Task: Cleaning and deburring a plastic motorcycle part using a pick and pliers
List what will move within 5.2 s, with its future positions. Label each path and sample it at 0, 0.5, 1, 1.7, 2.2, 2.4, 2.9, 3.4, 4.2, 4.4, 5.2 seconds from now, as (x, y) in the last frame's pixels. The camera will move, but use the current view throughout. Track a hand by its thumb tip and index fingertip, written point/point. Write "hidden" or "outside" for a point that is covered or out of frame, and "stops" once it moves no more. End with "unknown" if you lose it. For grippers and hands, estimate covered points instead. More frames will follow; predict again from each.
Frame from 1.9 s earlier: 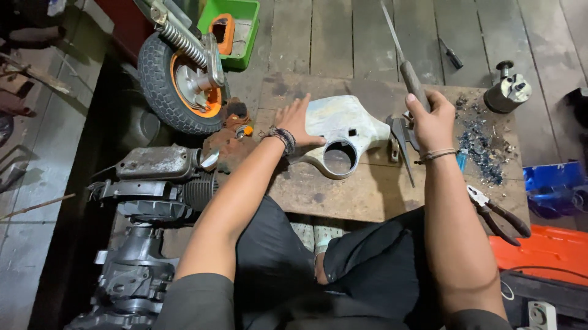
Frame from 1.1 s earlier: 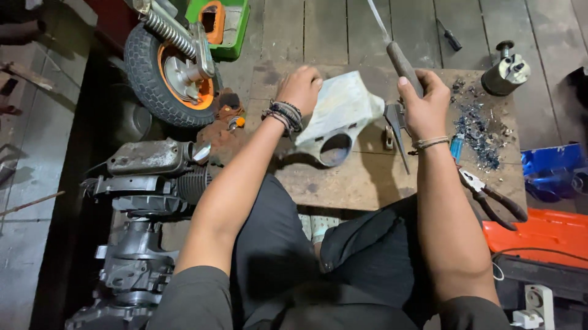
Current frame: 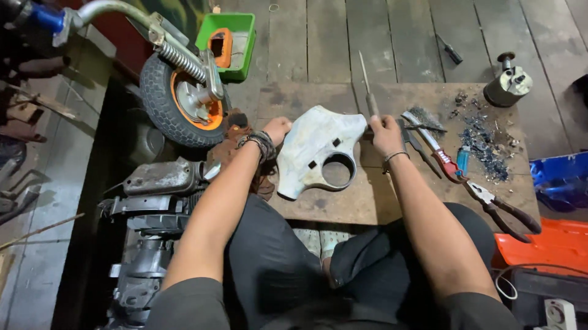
white motorcycle handlebar cover: (319, 149) (319, 167) (317, 171) (315, 171) (317, 172) (316, 173) (315, 174) (316, 174) (314, 172) (311, 173) (319, 174)
long metal file with wooden handle: (370, 96) (354, 116) (332, 142) (331, 146) (333, 146) (327, 140) (330, 146) (325, 140) (322, 145) (316, 139) (338, 148)
left hand: (292, 124)/(293, 125) (288, 145)/(285, 145) (313, 136)/(323, 132) (307, 129)/(317, 120) (322, 141)/(330, 133) (313, 137)/(323, 130) (316, 143)/(325, 137) (311, 140)/(322, 134) (306, 138)/(319, 135) (302, 135)/(311, 129) (323, 146)/(333, 138)
right hand: (371, 117)/(374, 120) (360, 129)/(369, 124) (341, 156)/(337, 144) (337, 170)/(334, 148) (344, 169)/(336, 147) (334, 159)/(326, 137) (340, 162)/(329, 143) (334, 158)/(326, 139) (332, 166)/(323, 145) (325, 162)/(318, 140) (347, 169)/(340, 149)

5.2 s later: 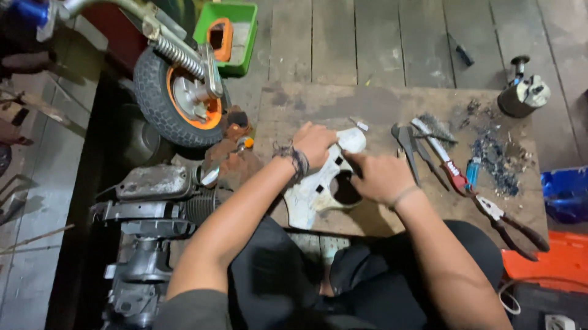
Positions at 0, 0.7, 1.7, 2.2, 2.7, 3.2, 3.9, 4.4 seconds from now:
long metal file with wooden handle: (343, 152) (349, 149) (338, 153) (329, 147) (327, 145) (342, 154) (348, 148) (337, 151)
left hand: (327, 148)/(337, 139) (336, 145)/(345, 134) (327, 147)/(332, 142) (316, 140)/(323, 135) (314, 138)/(322, 133) (332, 149)/(336, 144) (337, 144)/(343, 135) (325, 145)/(331, 142)
right hand: (353, 178)/(346, 155) (358, 180)/(360, 161) (346, 179)/(344, 159) (337, 172)/(332, 150) (336, 176)/(330, 150) (349, 180)/(344, 155) (358, 177)/(356, 152) (343, 180)/(340, 156)

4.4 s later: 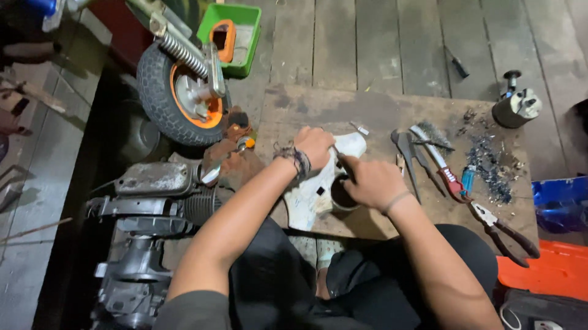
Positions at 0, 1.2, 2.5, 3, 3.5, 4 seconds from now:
long metal file with wooden handle: (339, 155) (324, 150) (360, 159) (364, 158) (358, 159) (339, 157)
left hand: (327, 148)/(331, 145) (312, 149)/(321, 134) (352, 157)/(354, 147) (360, 155)/(363, 145) (352, 156)/(356, 147) (327, 147)/(332, 144)
right hand: (345, 183)/(342, 159) (333, 180)/(328, 153) (370, 181)/(370, 165) (371, 186)/(379, 171) (364, 187)/(371, 169) (348, 179)/(347, 162)

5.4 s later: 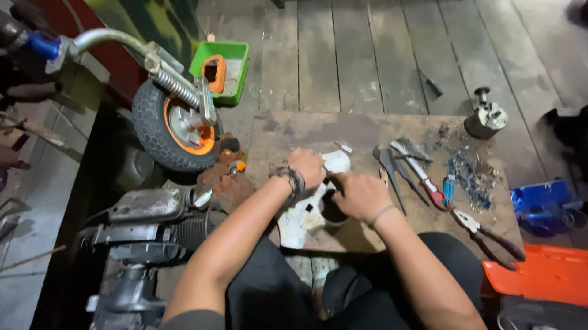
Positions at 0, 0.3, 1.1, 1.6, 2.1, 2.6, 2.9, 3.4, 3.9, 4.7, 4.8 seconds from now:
long metal file with wooden handle: (330, 175) (336, 175) (348, 174) (329, 179) (319, 178) (312, 178) (309, 178) (308, 181) (313, 178) (337, 175) (336, 174)
left hand: (323, 170)/(322, 164) (328, 171)/(327, 167) (338, 171)/(345, 161) (322, 172)/(327, 167) (312, 170)/(312, 170) (301, 171)/(307, 165) (300, 173)/(303, 169) (298, 176)/(302, 166) (302, 179)/(309, 163) (325, 169)/(329, 166) (326, 169)/(329, 163)
right hand: (335, 194)/(333, 177) (344, 197)/(340, 180) (349, 198)/(350, 180) (335, 202)/(334, 184) (326, 200)/(321, 181) (317, 206)/(314, 183) (314, 208)/(310, 181) (315, 211)/(310, 186) (321, 209)/(318, 183) (342, 196)/(340, 179) (342, 194)/(340, 176)

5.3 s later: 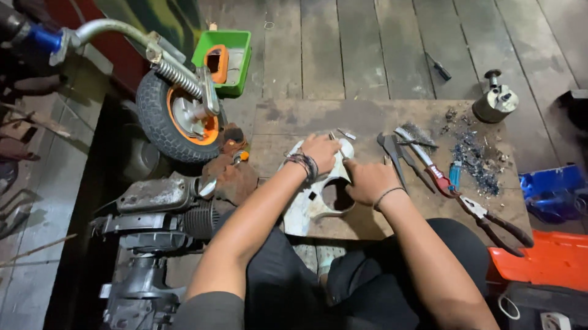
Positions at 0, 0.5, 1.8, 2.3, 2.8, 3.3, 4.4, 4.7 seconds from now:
long metal file with wooden handle: (345, 159) (340, 159) (332, 157) (320, 158) (311, 162) (306, 162) (349, 158) (354, 158)
left hand: (335, 156)/(341, 148) (331, 158)/(339, 148) (324, 155)/(325, 147) (314, 153)/(312, 152) (301, 151)/(298, 155) (293, 157)/(297, 152) (342, 154)/(344, 142) (347, 156)/(347, 143)
right hand: (348, 185)/(347, 164) (343, 186)/(344, 164) (340, 175)/(339, 160) (328, 181)/(326, 161) (320, 189)/(316, 165) (316, 191)/(309, 166) (361, 180)/(354, 160) (363, 182)/(358, 163)

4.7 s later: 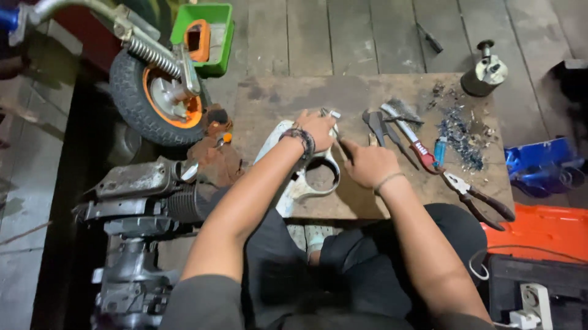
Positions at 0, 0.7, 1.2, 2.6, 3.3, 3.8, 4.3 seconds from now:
long metal file with wooden handle: (339, 138) (330, 147) (321, 144) (295, 148) (316, 141) (334, 138) (335, 141)
left hand: (333, 136)/(334, 123) (318, 137)/(321, 135) (311, 134)/(313, 135) (285, 141)/(296, 131) (310, 139)/(311, 127) (326, 134)/(329, 122) (324, 137)/(331, 126)
right hand: (346, 162)/(342, 143) (341, 167)/(333, 149) (329, 164)/(324, 148) (299, 177)/(297, 155) (324, 160)/(320, 144) (342, 160)/(338, 139) (340, 168)/(339, 145)

